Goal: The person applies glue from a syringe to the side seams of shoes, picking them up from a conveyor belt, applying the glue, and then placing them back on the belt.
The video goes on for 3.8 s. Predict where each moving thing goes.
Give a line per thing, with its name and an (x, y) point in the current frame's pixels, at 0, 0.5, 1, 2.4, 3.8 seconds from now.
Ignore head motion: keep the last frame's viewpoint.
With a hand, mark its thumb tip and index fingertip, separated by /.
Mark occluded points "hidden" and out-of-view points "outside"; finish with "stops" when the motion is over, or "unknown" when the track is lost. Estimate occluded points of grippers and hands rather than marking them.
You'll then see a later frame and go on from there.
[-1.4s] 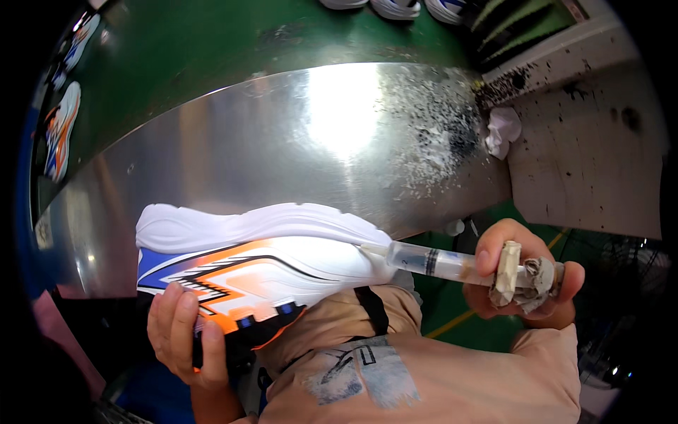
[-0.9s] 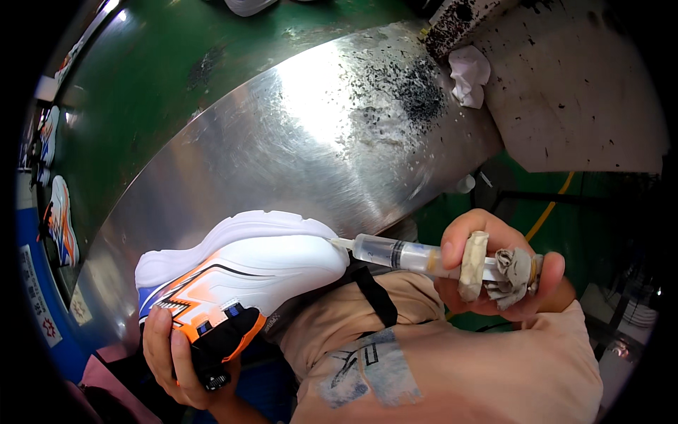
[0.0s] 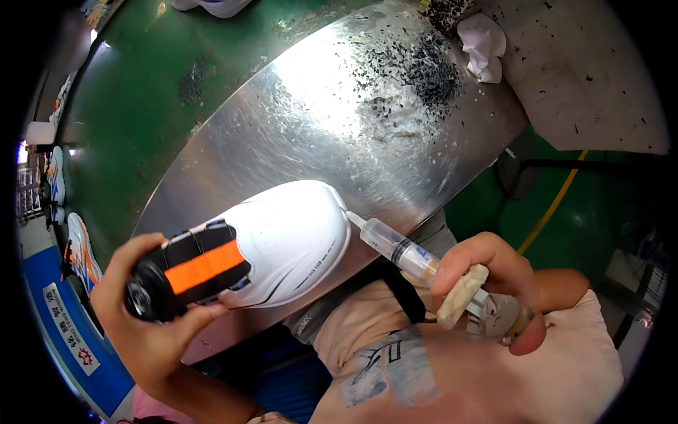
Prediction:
white, orange and blue sneaker: (249, 252) (223, 249) (148, 117) (98, 242) (98, 242)
glue syringe with taped plunger: (429, 270) (405, 282) (385, 141) (446, 84) (408, 93)
left hand: (233, 312)/(160, 244) (187, 274)/(160, 212) (117, 122)/(109, 124) (224, 110)/(203, 111) (185, 169)/(180, 171)
right hand: (536, 367)/(430, 271) (506, 385)/(406, 277) (379, 199)/(378, 145) (435, 97)/(438, 55) (391, 144)/(397, 92)

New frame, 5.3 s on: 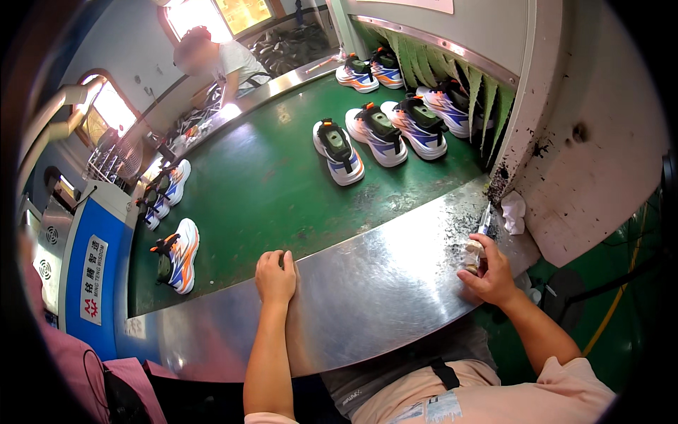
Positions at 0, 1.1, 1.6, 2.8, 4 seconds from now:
glue syringe with taped plunger: (479, 240) (476, 242) (472, 243) (499, 244) (517, 250)
left hand: (288, 253)/(282, 255) (280, 253)/(276, 257) (278, 254)/(275, 257) (266, 249)/(263, 251) (266, 248)/(263, 250)
right hand: (460, 275)/(473, 236) (458, 278)/(470, 239) (452, 280)/(464, 242) (487, 280)/(494, 241) (523, 268)/(515, 239)

